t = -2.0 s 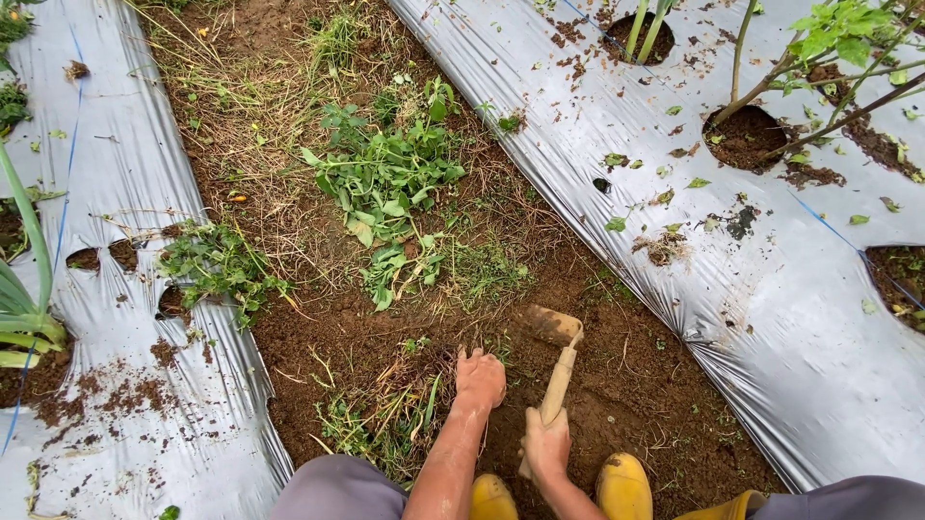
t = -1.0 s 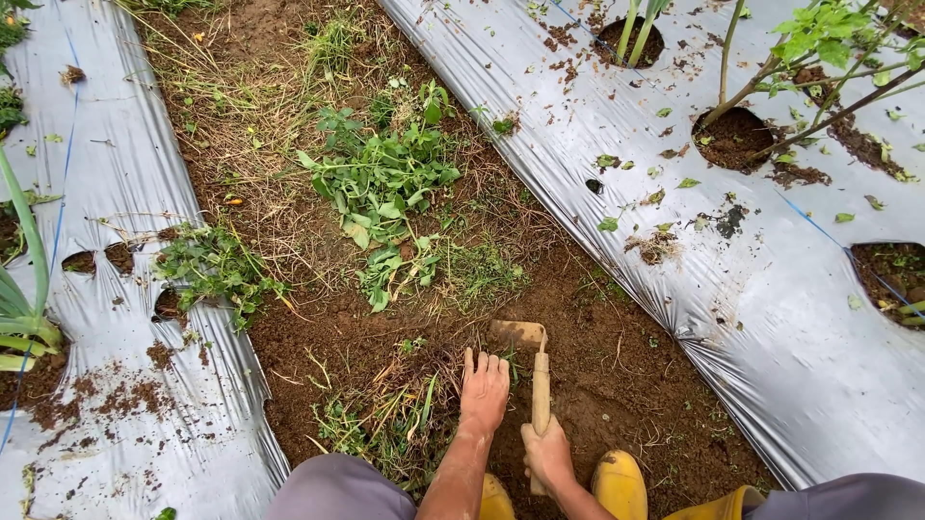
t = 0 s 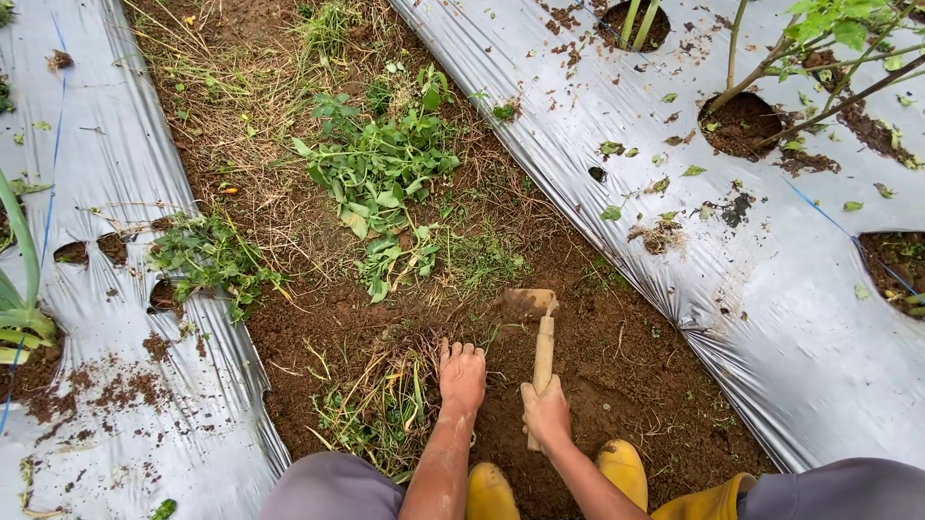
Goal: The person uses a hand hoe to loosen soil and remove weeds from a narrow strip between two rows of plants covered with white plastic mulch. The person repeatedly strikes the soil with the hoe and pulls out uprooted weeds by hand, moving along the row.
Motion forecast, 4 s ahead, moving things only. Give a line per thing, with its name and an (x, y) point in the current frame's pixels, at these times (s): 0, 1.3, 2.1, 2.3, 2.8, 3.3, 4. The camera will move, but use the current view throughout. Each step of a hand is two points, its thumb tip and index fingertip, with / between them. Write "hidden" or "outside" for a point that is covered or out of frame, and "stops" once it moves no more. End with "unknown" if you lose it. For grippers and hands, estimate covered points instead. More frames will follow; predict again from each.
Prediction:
hand hoe with wooden handle: (543, 351) (542, 363) (535, 323) (531, 342) (521, 344) (520, 334) (510, 336)
right hand: (525, 385)/(533, 388) (517, 395)/(527, 403) (513, 354)/(522, 358) (514, 378)/(521, 381) (504, 379)/(511, 381) (505, 367)/(512, 367) (498, 372)/(503, 373)

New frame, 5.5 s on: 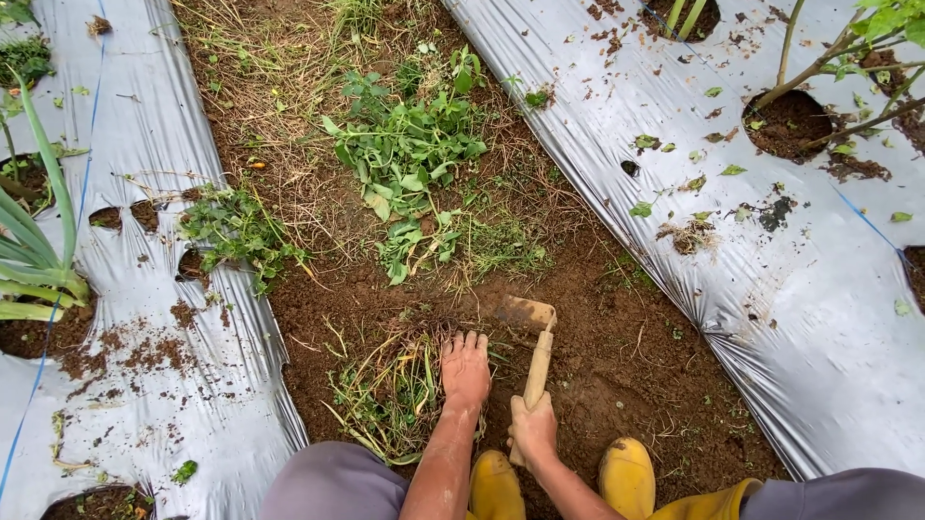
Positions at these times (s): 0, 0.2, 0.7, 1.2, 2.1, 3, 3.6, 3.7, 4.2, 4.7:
hand hoe with wooden handle: (539, 364) (520, 389) (525, 361) (531, 355) (488, 391) (512, 322) (506, 329) (517, 322) (487, 346) (503, 312)
left hand: (479, 357)/(483, 336) (471, 370)/(473, 336) (467, 362)/(472, 343) (467, 363)/(475, 343) (455, 365)/(458, 334) (443, 368)/(447, 329) (440, 370)/(447, 329) (442, 371)/(448, 328) (440, 374)/(447, 331) (456, 370)/(451, 333)
right hand: (515, 401)/(523, 399) (502, 428)/(509, 432) (509, 398)/(517, 402) (514, 391)/(521, 390) (467, 423)/(474, 418) (492, 354)/(499, 356) (486, 358)/(494, 358) (492, 352)/(501, 353) (473, 384)/(481, 378) (484, 344)/(492, 348)

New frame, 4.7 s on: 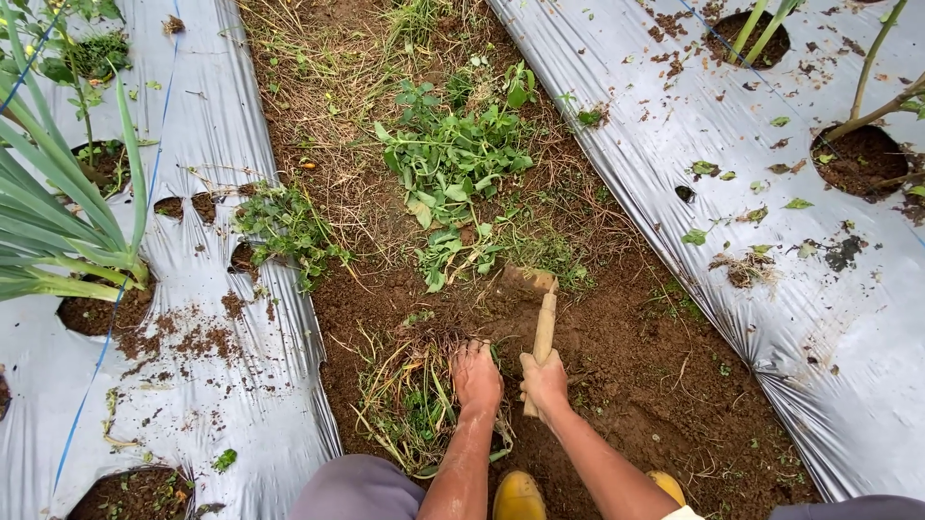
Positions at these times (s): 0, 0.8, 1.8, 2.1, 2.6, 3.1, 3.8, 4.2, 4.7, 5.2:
hand hoe with wooden handle: (545, 328) (526, 331) (630, 314) (619, 335) (616, 323) (628, 301) (635, 302) (639, 293) (611, 331) (616, 291)
left hand: (489, 381)/(487, 344) (490, 379)/(487, 337) (532, 363)/(537, 328) (566, 321)/(558, 310) (573, 297)/(570, 281) (576, 240)/(576, 241) (538, 280)/(573, 278) (530, 287)/(568, 281) (532, 287)/(565, 281) (524, 288)/(560, 284)
right hand: (524, 359)/(531, 364) (516, 364)/(524, 366) (610, 346)/(620, 351) (597, 365)/(605, 371) (601, 355)/(609, 360) (616, 332)/(625, 335) (615, 336)/(624, 339) (613, 322)/(622, 328) (585, 359)/(594, 366) (598, 325)/(606, 328)

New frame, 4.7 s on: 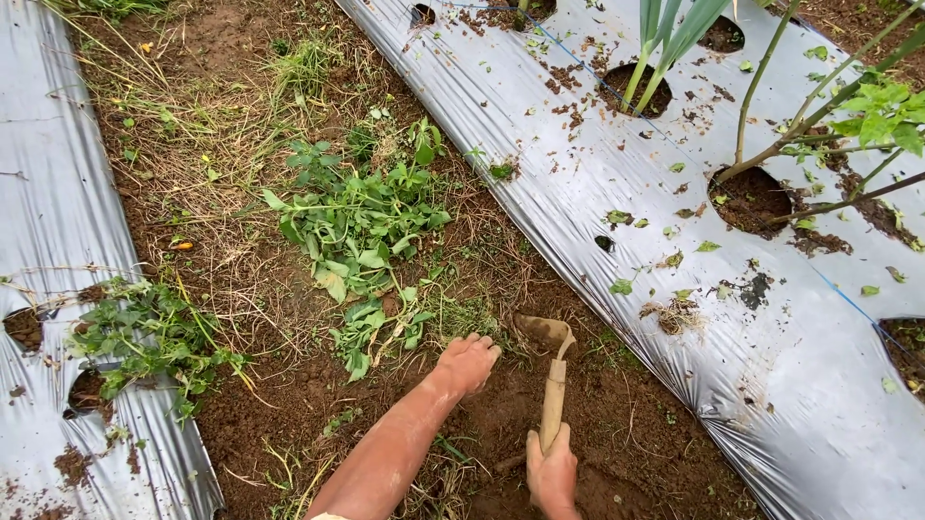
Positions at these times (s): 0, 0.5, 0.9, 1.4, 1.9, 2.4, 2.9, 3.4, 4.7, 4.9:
hand hoe with wooden handle: (554, 396) (551, 351) (535, 335) (528, 436) (557, 385) (563, 383) (562, 391) (570, 402) (540, 401) (534, 411)
left hand: (465, 363)/(499, 348) (456, 366)/(494, 352) (462, 371)/(496, 350) (480, 381)/(526, 360) (463, 398)/(491, 382) (467, 393)/(499, 377) (470, 383)/(501, 366) (473, 372)/(514, 363) (453, 383)/(480, 361) (454, 385)/(461, 374)
right hand: (532, 433)/(542, 438) (540, 392)/(548, 393) (525, 375)/(533, 373) (509, 477)/(519, 476) (541, 427)/(548, 428) (539, 420)/(548, 424) (539, 430)/(548, 432) (544, 439)/(555, 440) (521, 442)/(527, 440) (512, 452)/(523, 448)

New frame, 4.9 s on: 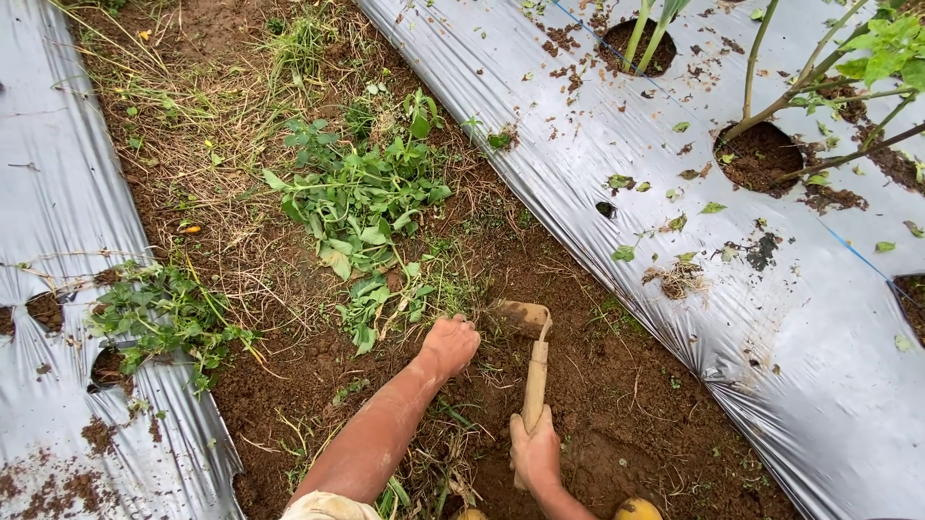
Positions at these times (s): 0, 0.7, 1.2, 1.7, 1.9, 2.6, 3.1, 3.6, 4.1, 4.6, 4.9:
hand hoe with wooden handle: (536, 378) (547, 360) (534, 358) (519, 419) (524, 413) (519, 406) (540, 346) (528, 350) (512, 408) (536, 340) (525, 336)
clump of thin grassy weeds: (449, 293) (447, 297) (446, 296) (442, 296) (442, 296) (439, 287) (437, 285) (437, 283) (438, 284) (430, 278) (430, 279)
left hand: (457, 355)/(465, 344) (453, 356)/(455, 350) (450, 349)/(462, 343) (467, 352)/(489, 351) (449, 355)/(498, 337) (442, 342)/(466, 314) (438, 338)/(465, 311) (436, 335)/(463, 311) (457, 322)/(479, 304) (418, 342)/(446, 312) (418, 337)/(445, 312)
right hand: (514, 417)/(526, 414) (525, 397)/(534, 396) (510, 396)/(517, 395) (497, 464)/(503, 467) (502, 453)/(509, 456) (498, 450)/(504, 453) (513, 383)/(519, 383) (503, 387)/(510, 385) (494, 452)/(498, 449) (512, 377)/(521, 377) (507, 375)/(515, 377)

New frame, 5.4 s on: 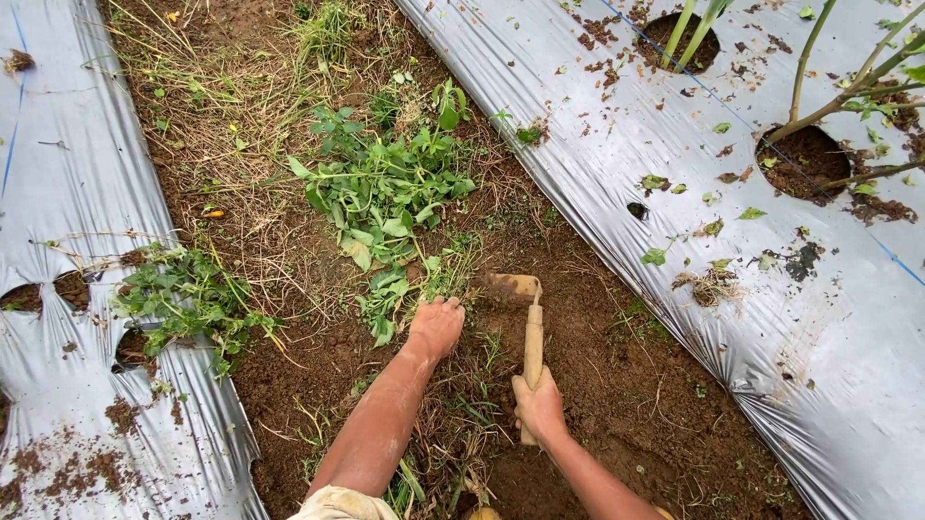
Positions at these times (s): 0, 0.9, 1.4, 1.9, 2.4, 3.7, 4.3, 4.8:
hand hoe with wooden handle: (533, 342) (520, 295) (513, 344) (519, 362) (522, 297) (505, 365) (498, 331) (493, 344)
clump of thin grassy weeds: (452, 273) (444, 285) (437, 300) (435, 315) hidden hidden hidden hidden
left hand: (448, 327)/(457, 317) (446, 331)/(459, 326) (445, 339)/(462, 336) (457, 356)/(455, 331) (447, 358)/(441, 349) (427, 362)/(464, 342) (439, 375)/(445, 350) (439, 370)/(447, 342)
right hand: (515, 381)/(520, 385) (500, 330)/(505, 333) (503, 385)/(509, 379) (505, 403)/(514, 397) (504, 333)/(513, 334) (490, 408)/(498, 395) (486, 372)/(496, 368) (483, 388)/(493, 384)

